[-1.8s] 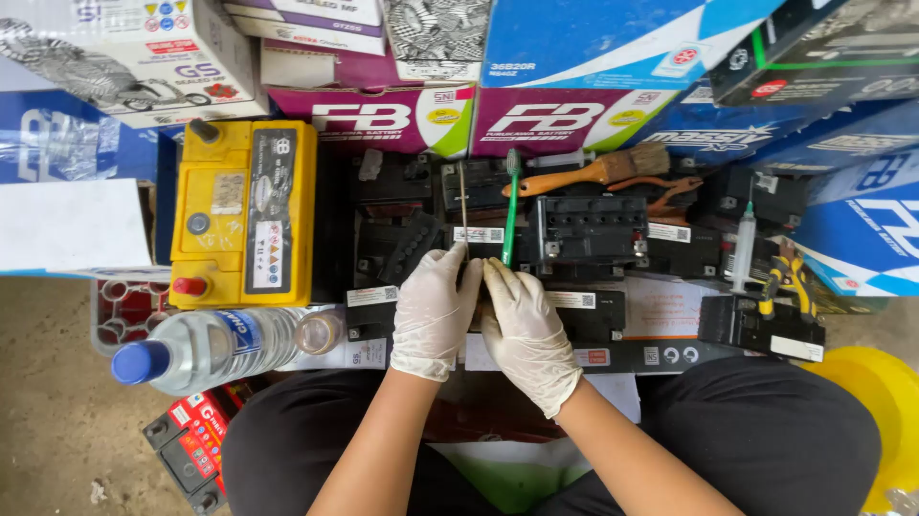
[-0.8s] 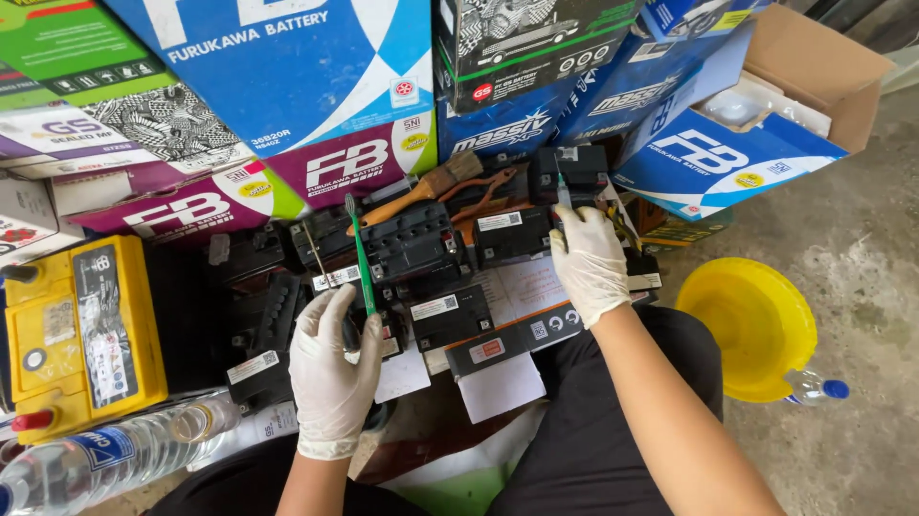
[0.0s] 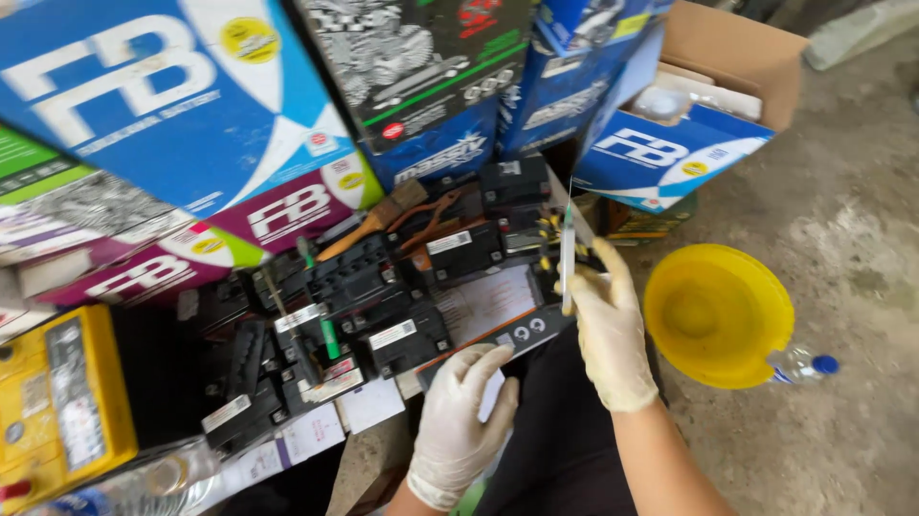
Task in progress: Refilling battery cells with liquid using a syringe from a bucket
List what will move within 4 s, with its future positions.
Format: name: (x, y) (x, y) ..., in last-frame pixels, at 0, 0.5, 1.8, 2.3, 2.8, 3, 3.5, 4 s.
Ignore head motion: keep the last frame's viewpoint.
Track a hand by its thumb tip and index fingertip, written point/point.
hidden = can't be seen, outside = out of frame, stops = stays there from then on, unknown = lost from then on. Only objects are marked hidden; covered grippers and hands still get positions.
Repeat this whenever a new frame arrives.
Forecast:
clear plastic syringe with green needle hub: (567, 258) (731, 324) (730, 320) (723, 320) (735, 317) (734, 315) (721, 322) (722, 313)
left hand: (512, 381)/(509, 348) (702, 380)/(710, 353) (714, 342)/(709, 303) (711, 337)/(708, 305) (707, 327)/(683, 341) (710, 325)/(686, 335) (701, 332)/(681, 339) (708, 330)/(684, 348)
right hand: (576, 278)/(595, 242) (717, 347)/(739, 317) (705, 351)/(697, 328) (693, 345)/(693, 328) (709, 335)/(714, 306) (703, 339)/(713, 305) (701, 342)/(691, 323) (704, 340)/(692, 319)

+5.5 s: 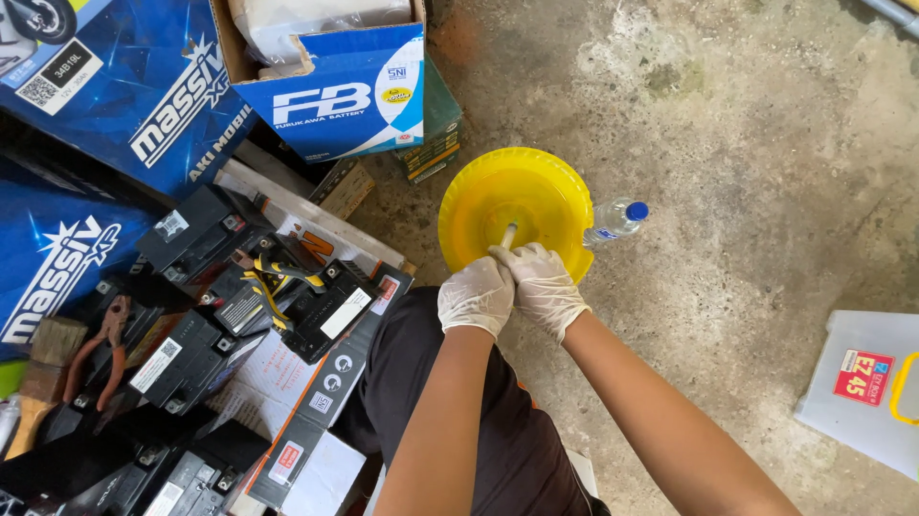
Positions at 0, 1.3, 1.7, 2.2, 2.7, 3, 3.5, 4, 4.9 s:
right hand: (502, 282)/(491, 253) (501, 275)/(495, 252) (503, 268)/(496, 248) (497, 272)/(492, 254) (505, 271)/(496, 249) (504, 268)/(500, 245) (506, 265)/(501, 239) (483, 234)/(485, 251) (480, 239)/(481, 254)

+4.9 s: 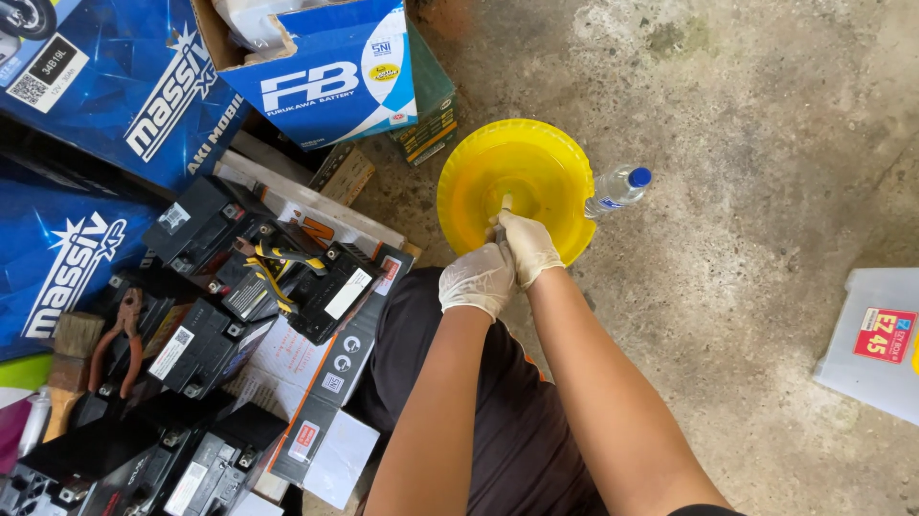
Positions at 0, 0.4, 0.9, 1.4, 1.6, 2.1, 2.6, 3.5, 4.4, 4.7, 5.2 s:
left hand: (506, 244)/(500, 272) (505, 245)/(502, 275) (509, 249)/(502, 280) (513, 252)/(505, 281) (509, 267)/(504, 270) (511, 279)/(505, 261) (522, 269)/(503, 258) (509, 251)/(496, 277) (502, 279)/(494, 261) (503, 273)/(494, 261) (510, 266)/(497, 272)
right hand: (479, 214)/(481, 230) (480, 211)/(485, 225) (486, 209)/(490, 224) (490, 212)/(490, 224) (490, 209)/(491, 226) (496, 210)/(494, 222) (501, 205)/(495, 222) (479, 211)/(486, 223) (495, 212)/(495, 217) stops

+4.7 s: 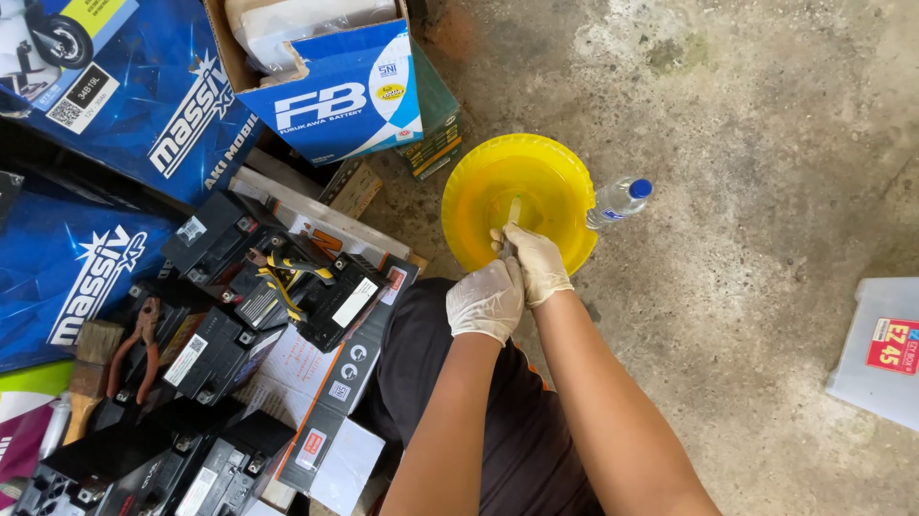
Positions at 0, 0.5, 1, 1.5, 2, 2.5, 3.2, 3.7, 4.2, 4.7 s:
clear plastic syringe with green needle hub: (511, 226) (512, 227) (518, 228) (332, 387) outside outside outside outside outside outside
left hand: (508, 281)/(499, 270) (514, 274)/(502, 280) (519, 297)/(496, 295) (280, 458)/(288, 407) outside outside outside outside outside/(20, 510) outside/(43, 515)
right hand: (499, 222)/(499, 228) (501, 224)/(500, 230) (514, 233)/(505, 227) (338, 413)/(314, 404) outside outside outside outside outside outside

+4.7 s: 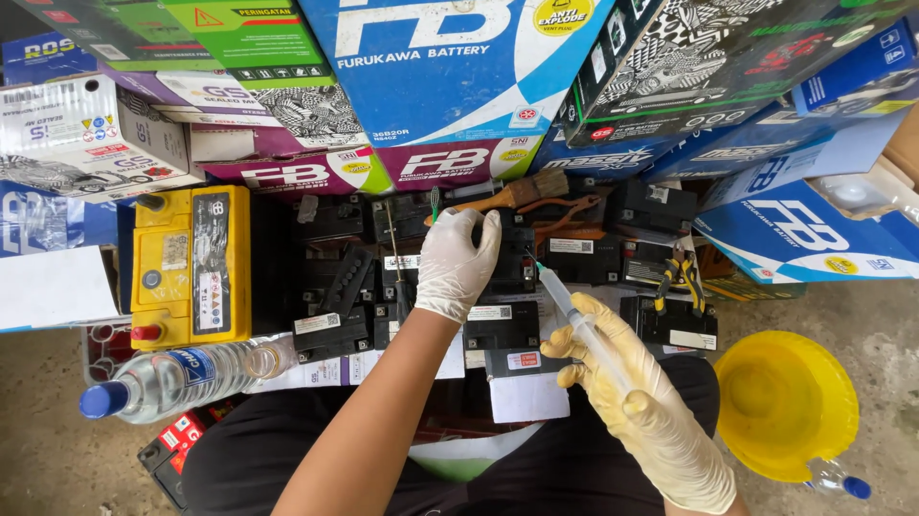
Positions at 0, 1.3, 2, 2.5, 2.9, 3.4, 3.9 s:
clear plastic syringe with green needle hub: (583, 327) (590, 312) (596, 315) stops
left hand: (495, 213)/(482, 242) (502, 206)/(488, 235) (502, 212)/(493, 242) (514, 219)/(497, 210) (507, 232)/(504, 221) (501, 235)/(500, 229) (501, 237)/(499, 229)
right hand: (641, 396)/(572, 300) (652, 369)/(579, 287) (660, 368)/(584, 285) (664, 375)/(586, 289) (659, 379)/(583, 297) (660, 386)/(584, 302) (654, 375)/(581, 302)

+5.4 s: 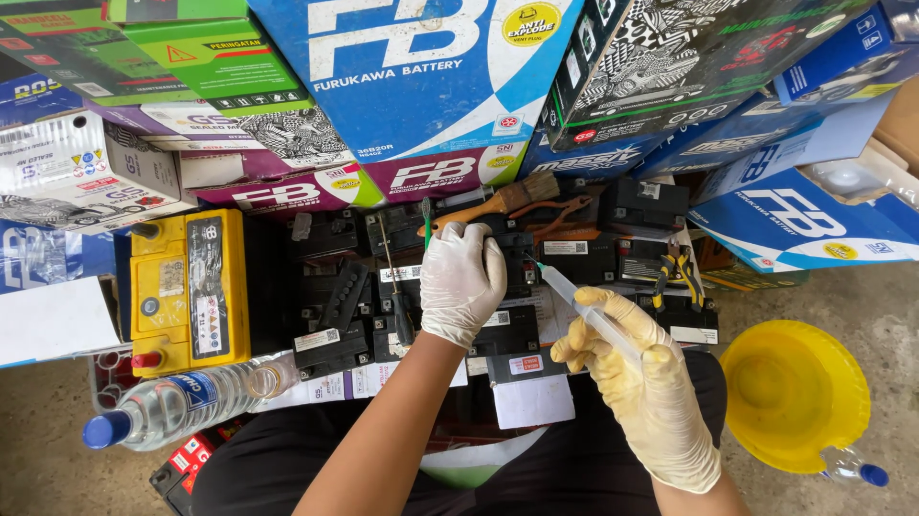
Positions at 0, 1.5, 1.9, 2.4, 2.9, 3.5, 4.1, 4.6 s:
right hand: (657, 348)/(577, 298) (659, 334)/(580, 298) (653, 331)/(576, 297) (640, 339)/(571, 290) (647, 320)/(581, 288) (664, 328)/(583, 284) (667, 323)/(587, 281) (665, 320)/(587, 280)

